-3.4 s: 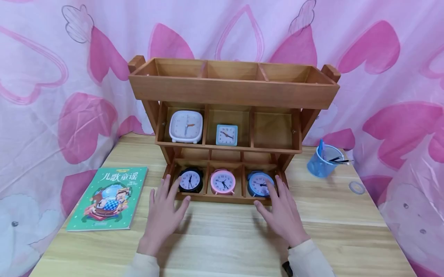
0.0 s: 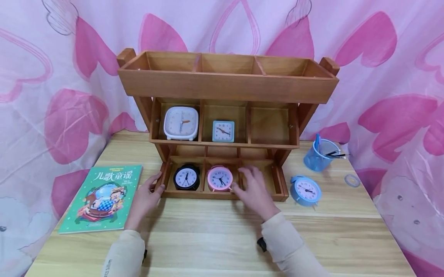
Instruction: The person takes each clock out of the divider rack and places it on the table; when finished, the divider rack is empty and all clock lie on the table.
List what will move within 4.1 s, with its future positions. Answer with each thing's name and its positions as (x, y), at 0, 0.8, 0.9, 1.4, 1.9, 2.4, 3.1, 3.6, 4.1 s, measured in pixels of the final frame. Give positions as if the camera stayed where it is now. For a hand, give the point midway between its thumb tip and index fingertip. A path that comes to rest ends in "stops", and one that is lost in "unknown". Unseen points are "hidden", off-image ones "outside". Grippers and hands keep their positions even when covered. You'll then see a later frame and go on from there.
pink round alarm clock: (220, 178) (219, 178) (219, 178) (218, 177) (232, 175) (301, 186) (337, 197) (335, 196) (338, 198)
right hand: (237, 178) (213, 182) (212, 182) (212, 181) (227, 179) (296, 188) (337, 198) (336, 195) (250, 177)

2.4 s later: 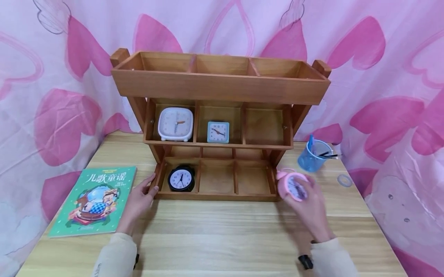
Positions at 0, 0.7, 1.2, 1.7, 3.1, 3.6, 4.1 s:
pink round alarm clock: (295, 186) (330, 197) stops
right hand: (291, 188) (330, 198) (329, 194) (245, 178) (172, 181) (177, 182) (179, 183)

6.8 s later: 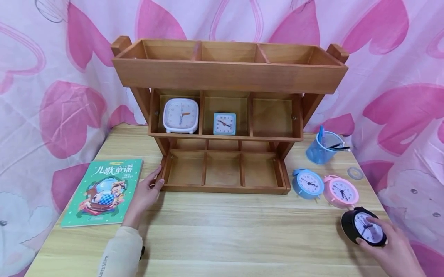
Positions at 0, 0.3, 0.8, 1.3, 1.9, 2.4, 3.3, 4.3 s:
small teal square clock: (224, 124) (224, 124) (224, 124) (224, 124) (224, 124) (224, 124) (222, 124) (318, 167)
right hand: (365, 231) (367, 232) (358, 231) (342, 203) (257, 132) (232, 120) (230, 120) (331, 166)

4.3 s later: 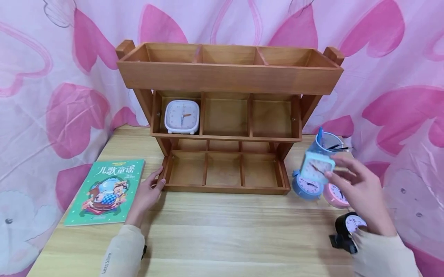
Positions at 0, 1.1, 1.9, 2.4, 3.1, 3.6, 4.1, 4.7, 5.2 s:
small teal square clock: (317, 167) (312, 216) stops
white rounded square clock: (182, 116) (182, 116) (182, 116) (182, 116) (181, 116) (178, 117) (179, 116) (190, 109) (240, 151)
right hand: (330, 166) (324, 217) (256, 153) (193, 113) (185, 115) (183, 111) (187, 108) (204, 104) (256, 144)

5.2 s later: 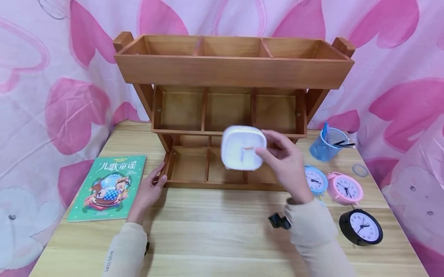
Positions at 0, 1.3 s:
white rounded square clock: (243, 148) (338, 248)
right hand: (260, 140) (357, 242)

